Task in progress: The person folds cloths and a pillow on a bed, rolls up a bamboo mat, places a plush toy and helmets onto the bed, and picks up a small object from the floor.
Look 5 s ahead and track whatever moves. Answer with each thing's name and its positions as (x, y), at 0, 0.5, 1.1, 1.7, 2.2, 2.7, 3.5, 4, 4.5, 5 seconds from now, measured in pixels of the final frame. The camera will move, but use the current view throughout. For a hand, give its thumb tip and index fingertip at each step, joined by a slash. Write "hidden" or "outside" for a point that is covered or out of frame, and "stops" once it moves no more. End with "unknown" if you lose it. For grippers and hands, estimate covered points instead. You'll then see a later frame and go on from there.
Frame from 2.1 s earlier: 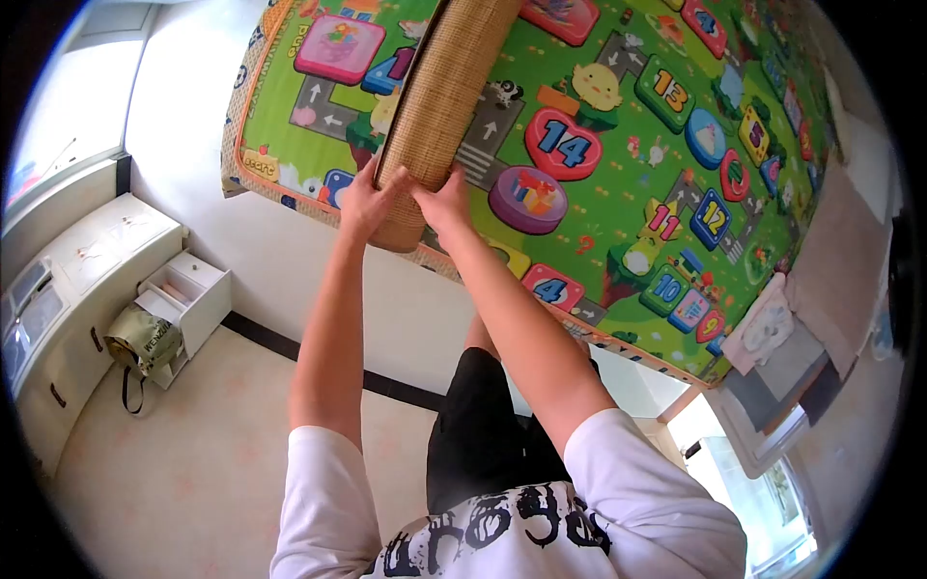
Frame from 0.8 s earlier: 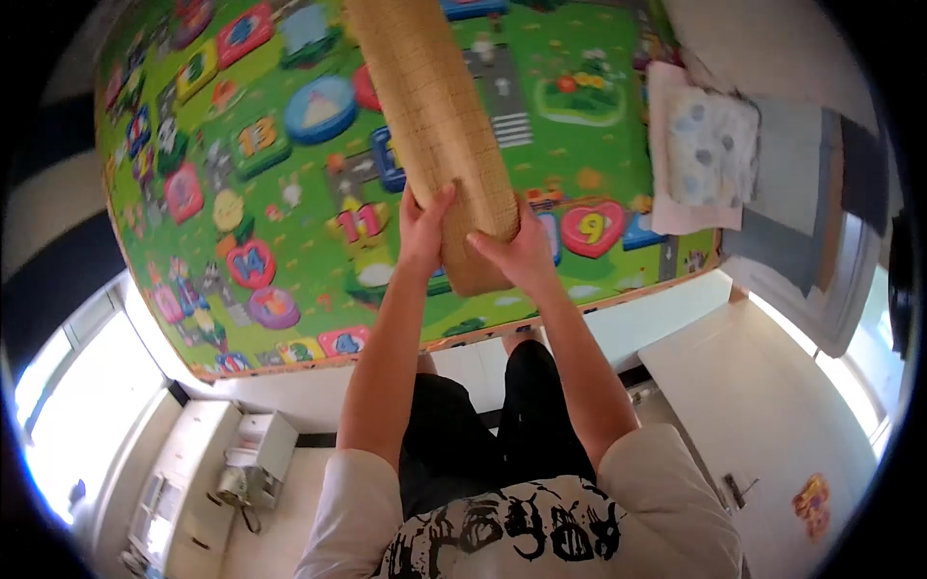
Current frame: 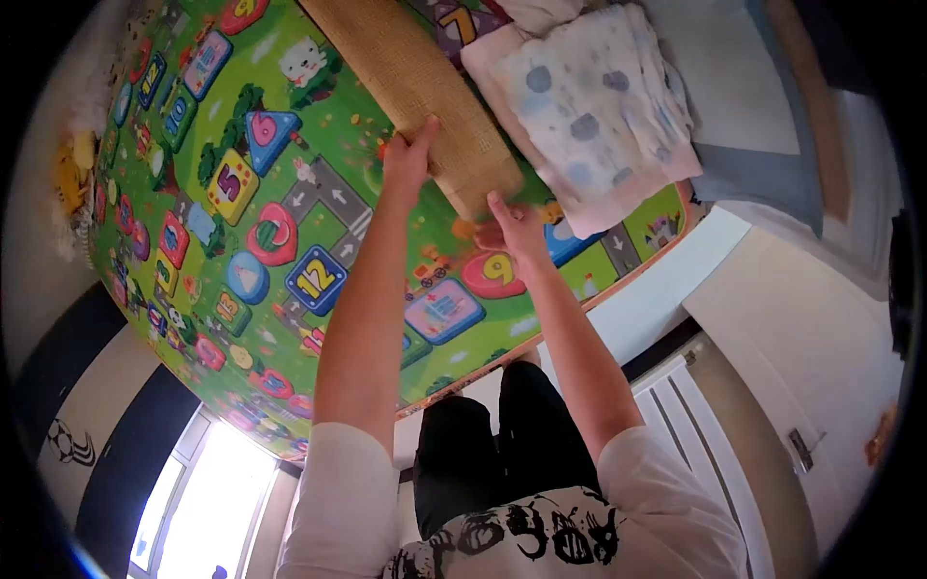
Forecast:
rolled bamboo mat: (398, 65) (389, 10) outside (448, 11) outside stops
left hand: (432, 120)/(422, 128) (413, 60)/(381, 42) (463, 42)/(424, 21) (409, 155)/(379, 123) (310, 374)/(290, 381) (332, 422)/(313, 419) (322, 445)/(321, 443) (305, 461)/(302, 462) (296, 461)/(291, 457) (300, 462)/(299, 459)
right hand: (484, 196)/(487, 207) (419, 53)/(422, 64) (470, 33)/(476, 45) (463, 55)/(484, 54) (391, 349)/(375, 323) (338, 392)/(315, 379) (343, 438)/(319, 428) (329, 426)/(316, 417) (295, 455)/(269, 447) (291, 455)/(267, 445)

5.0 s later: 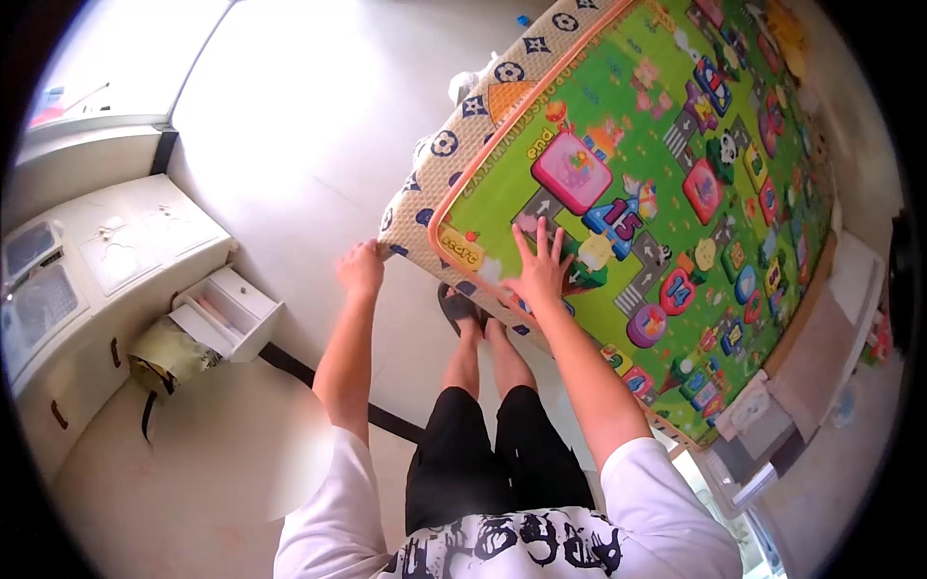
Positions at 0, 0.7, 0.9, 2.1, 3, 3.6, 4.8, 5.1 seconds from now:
white plush toy: (466, 84) (466, 84) (466, 84) (466, 84) (482, 26) outside outside outside
left hand: (376, 254)/(372, 245) (304, 238)/(300, 224) (286, 220)/(289, 209) (435, 6)/(435, 7) outside/(459, 3) outside outside outside
right hand: (508, 285)/(516, 225) (517, 256)/(515, 222) (508, 257)/(514, 223) (447, 50)/(466, 73) (457, 28)/(453, 37) (500, 0)/(516, 2) outside outside

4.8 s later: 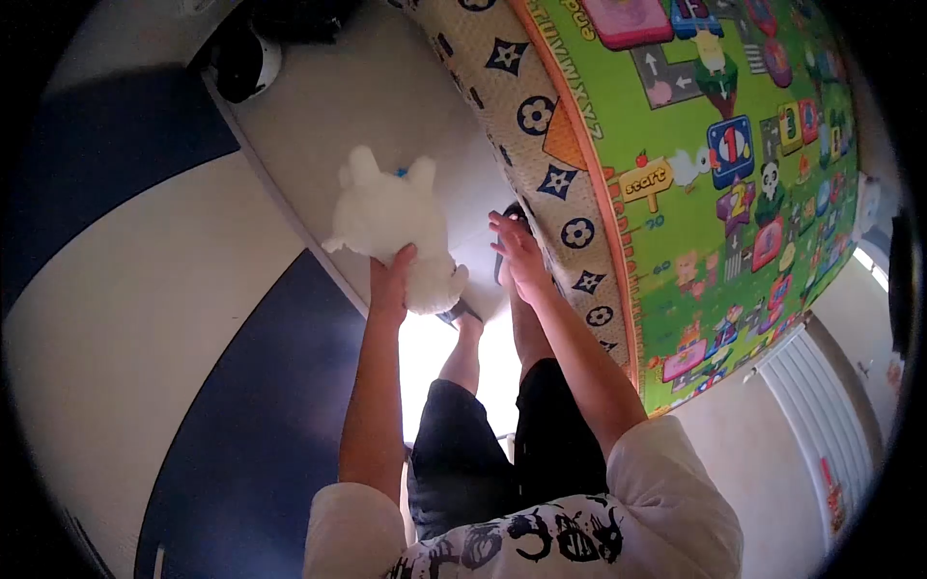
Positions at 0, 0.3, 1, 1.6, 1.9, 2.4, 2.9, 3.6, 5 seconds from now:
white plush toy: (394, 229) (425, 170) outside hidden hidden hidden hidden hidden hidden
white helmet: (243, 61) (243, 61) (243, 61) (243, 61) (243, 61) (243, 61) (243, 61) (224, 81) hidden
black full-face helmet: (301, 17) (301, 17) (301, 17) (301, 17) (301, 17) (301, 17) (301, 17) (289, 17) (749, 106)
left hand: (416, 248)/(394, 231) (465, 205)/(424, 188) (416, 55)/(413, 50) outside outside (229, 61)/(225, 64) (255, 75)/(236, 68) (222, 82)/(214, 85) unknown
right hand: (501, 226)/(492, 215) (482, 252)/(502, 180) outside unknown

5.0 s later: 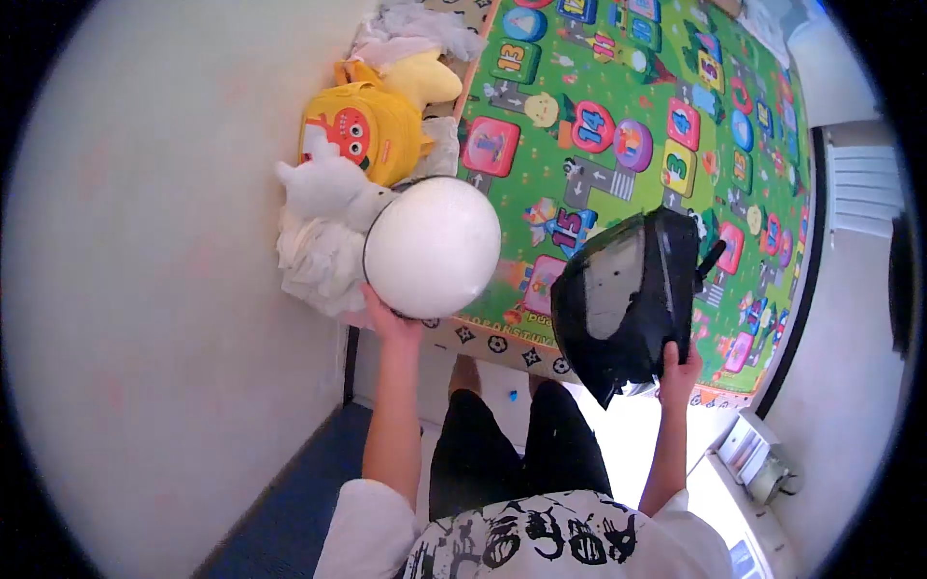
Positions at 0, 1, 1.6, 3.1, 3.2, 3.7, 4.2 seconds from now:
white helmet: (432, 248) (456, 235) (455, 237) (464, 221) stops
black full-face helmet: (626, 301) (480, 92) (475, 111) hidden hidden hidden (453, 144)
small blue object: (513, 395) (513, 395) (513, 395) (513, 395) (513, 395) (522, 399) (491, 431)
left hand: (361, 284)/(384, 263) (410, 244)/(404, 238) (407, 243)/(404, 239) (457, 441)/(462, 435) (467, 443)/(471, 436) (480, 443)/(484, 437) (456, 427)/(465, 416)
right hand: (667, 343)/(670, 336) (540, 112)/(517, 102) (547, 116)/(526, 114) (514, 414)/(509, 404) (514, 415)/(510, 402) (517, 403)/(519, 401) (487, 439)/(484, 435)

